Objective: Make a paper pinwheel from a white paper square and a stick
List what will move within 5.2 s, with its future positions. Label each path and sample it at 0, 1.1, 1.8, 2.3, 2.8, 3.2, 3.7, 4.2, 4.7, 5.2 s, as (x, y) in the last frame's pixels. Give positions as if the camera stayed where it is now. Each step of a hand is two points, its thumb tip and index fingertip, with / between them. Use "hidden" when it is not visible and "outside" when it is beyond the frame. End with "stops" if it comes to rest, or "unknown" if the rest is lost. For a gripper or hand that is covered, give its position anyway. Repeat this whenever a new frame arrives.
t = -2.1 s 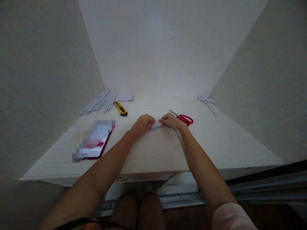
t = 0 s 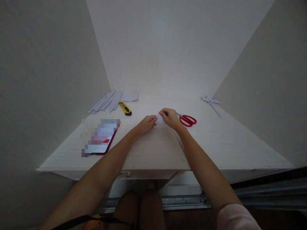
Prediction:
white paper square: (159, 119) (161, 125) (162, 118) (159, 121) (148, 117) (154, 121) (157, 124) (157, 126) (158, 126) hidden
left hand: (159, 118)/(156, 123) (160, 121)/(157, 129) (155, 114)/(156, 120) (160, 117)/(159, 121) (150, 110)/(151, 118) (155, 114)/(155, 121) (156, 119)/(156, 119) (157, 125)/(158, 125) (155, 130)/(157, 123) (164, 125)/(163, 120)
right hand: (160, 113)/(160, 116) (159, 117)/(162, 122) (164, 111)/(167, 117) (160, 117)/(163, 123) (167, 114)/(167, 119) (156, 117)/(157, 122) (161, 119)/(162, 123) (160, 126)/(157, 122) (162, 127)/(158, 120) (163, 128)/(159, 120)

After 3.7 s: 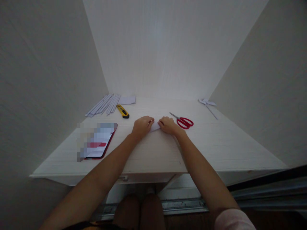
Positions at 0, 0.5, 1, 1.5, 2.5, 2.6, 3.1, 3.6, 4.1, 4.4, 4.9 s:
white paper square: (155, 127) (155, 129) (155, 129) hidden hidden hidden (157, 128) (160, 129) (158, 125) (153, 120) (154, 115)
left hand: (154, 122)/(154, 122) (155, 127)/(156, 127) (153, 133)/(155, 125) (161, 128)/(160, 123) (165, 125)/(165, 121) (167, 128)/(167, 123) (160, 132)/(155, 124) (164, 137)/(159, 126) (158, 128)/(154, 121) (155, 119)/(152, 113) (154, 117)/(152, 109)
right hand: (159, 122)/(160, 125) (157, 128)/(155, 125) (160, 129)/(156, 123) (160, 131)/(156, 122) (160, 133)/(158, 124) (159, 133)/(158, 123) (161, 130)/(159, 123) (163, 130)/(163, 123) (164, 129)/(162, 124) (160, 122)/(158, 119) (155, 120)/(153, 115)

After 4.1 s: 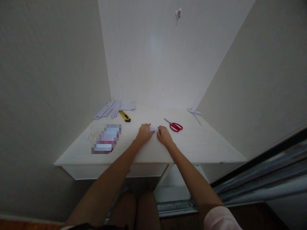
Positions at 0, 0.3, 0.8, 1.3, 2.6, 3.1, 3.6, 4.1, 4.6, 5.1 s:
white paper square: (154, 128) (150, 124) (151, 120) (153, 119) (149, 121) (148, 118) (148, 118) (148, 116) stops
left hand: (154, 131)/(151, 125) (152, 123)/(149, 118) (151, 121)/(150, 115) (152, 122)/(150, 118) (145, 117)/(144, 117) (141, 117)/(140, 116) unknown
right hand: (159, 131)/(157, 127) (155, 126)/(154, 124) (152, 123)/(150, 120) (156, 120)/(154, 119) (153, 124)/(153, 123) (155, 121)/(156, 121) (157, 120)/(157, 118) (157, 120)/(154, 119) (168, 122)/(167, 120) (173, 131)/(175, 130)

